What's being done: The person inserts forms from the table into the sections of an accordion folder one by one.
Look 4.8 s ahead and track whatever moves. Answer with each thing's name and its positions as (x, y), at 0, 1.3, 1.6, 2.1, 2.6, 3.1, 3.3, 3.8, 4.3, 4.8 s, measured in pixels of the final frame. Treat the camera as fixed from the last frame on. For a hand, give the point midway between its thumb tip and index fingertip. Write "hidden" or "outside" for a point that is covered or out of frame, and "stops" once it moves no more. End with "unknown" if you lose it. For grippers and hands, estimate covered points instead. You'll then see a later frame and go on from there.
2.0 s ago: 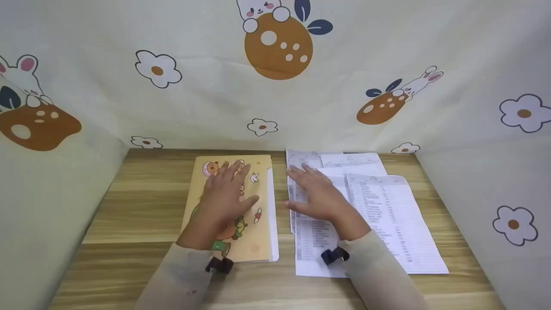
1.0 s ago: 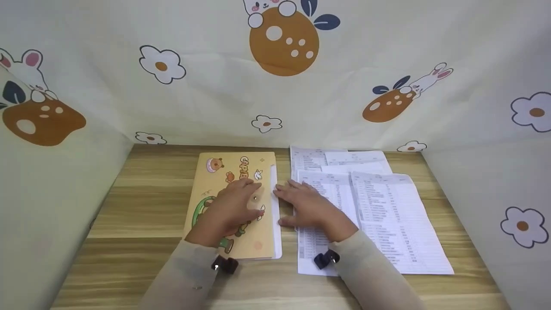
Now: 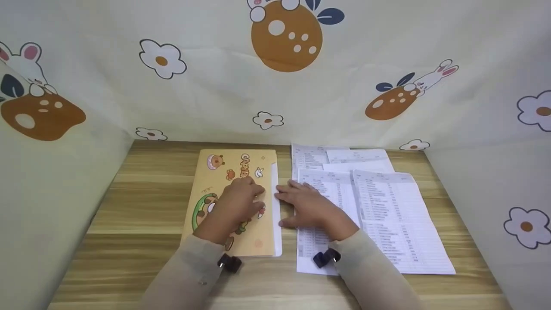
orange cartoon accordion folder: (233, 201) (233, 199) (231, 197) (229, 196) (230, 196) (228, 196) (227, 196) (224, 197) stops
left hand: (261, 200) (266, 187) (261, 179) (254, 175) (254, 172) (248, 167) (243, 164) (222, 156) stops

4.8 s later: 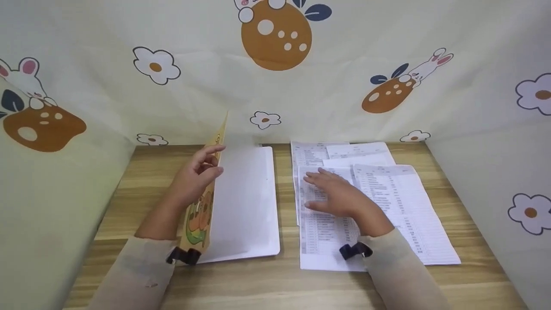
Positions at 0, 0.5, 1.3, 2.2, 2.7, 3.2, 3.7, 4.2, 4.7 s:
white printed form: (402, 212) (402, 212) (402, 212) (402, 212) (401, 213) (402, 212) (403, 210) (402, 199) (388, 187)
right hand: (302, 194) (347, 193) (413, 206) (421, 214) (432, 213) (434, 210) (434, 207) (434, 198) (421, 188)

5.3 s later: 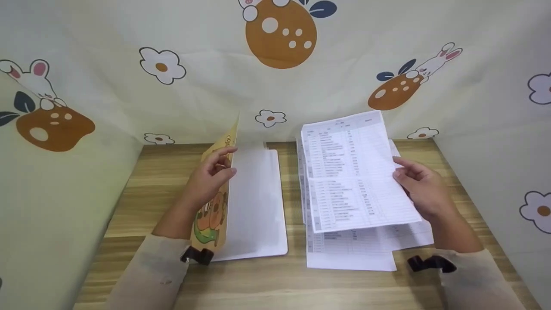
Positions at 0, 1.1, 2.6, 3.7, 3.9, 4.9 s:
white printed form: (354, 174) (289, 172) (257, 185) (249, 189) stops
right hand: (389, 168) (326, 161) (276, 169) (259, 179) (262, 180) (261, 200)

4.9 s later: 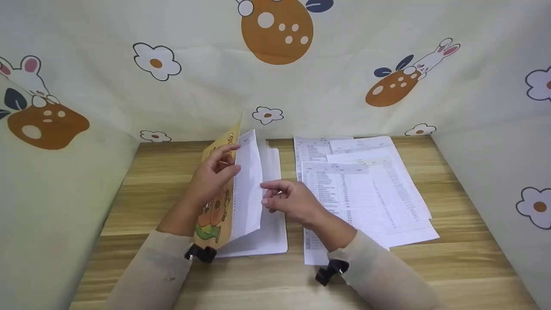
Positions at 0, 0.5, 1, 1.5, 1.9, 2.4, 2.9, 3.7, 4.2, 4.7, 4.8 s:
right hand: (258, 197) (292, 191) (347, 192) (367, 197) (367, 207) (367, 209) (367, 211) (373, 207) (373, 201) stops

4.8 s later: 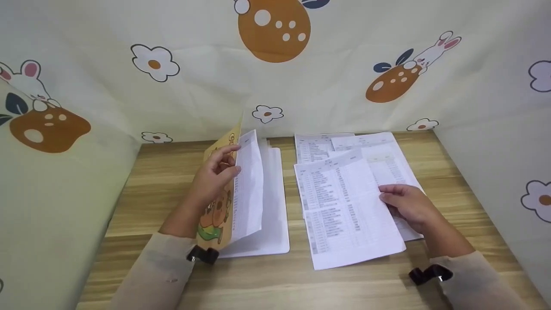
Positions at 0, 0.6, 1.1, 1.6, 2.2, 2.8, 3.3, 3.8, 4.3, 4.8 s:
white printed form: (344, 206) (342, 204) (339, 189) (322, 177) (311, 172) (310, 173) (312, 170) (303, 171) (296, 177) (285, 179)
right hand: (374, 196) (372, 197) (371, 186) (355, 174) (344, 168) (343, 165) (343, 163) (338, 167) (331, 171) (318, 171)

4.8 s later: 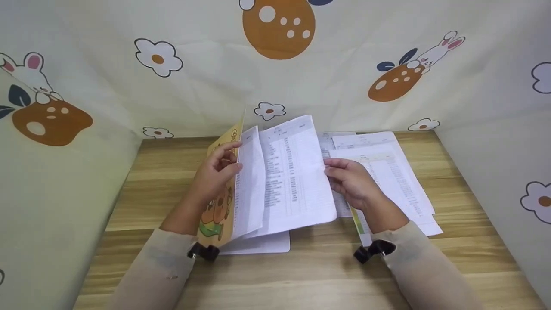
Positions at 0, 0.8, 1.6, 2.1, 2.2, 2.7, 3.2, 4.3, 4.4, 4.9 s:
white printed form: (287, 177) (275, 182) (270, 188) stops
right hand: (320, 169) (286, 173) (275, 178) (295, 175) (300, 175) (346, 175) (386, 180) (405, 190) stops

